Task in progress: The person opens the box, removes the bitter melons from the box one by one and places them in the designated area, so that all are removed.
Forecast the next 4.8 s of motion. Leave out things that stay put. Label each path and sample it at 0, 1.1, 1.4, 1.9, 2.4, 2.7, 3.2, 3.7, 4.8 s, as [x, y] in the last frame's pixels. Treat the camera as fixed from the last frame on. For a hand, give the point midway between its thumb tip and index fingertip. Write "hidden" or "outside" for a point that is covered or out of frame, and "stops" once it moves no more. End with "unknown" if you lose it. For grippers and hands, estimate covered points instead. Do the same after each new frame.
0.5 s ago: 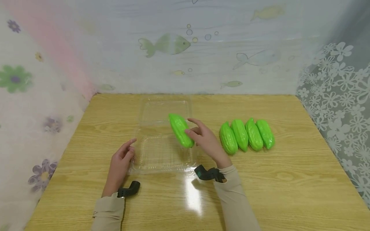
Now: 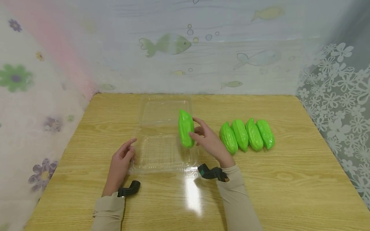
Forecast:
green plastic bitter melon: [186, 129] [206, 135] [213, 135] [213, 137] stops
right hand: [188, 124] [208, 128] [214, 127] [214, 130] [213, 132] [213, 132] [210, 134] stops

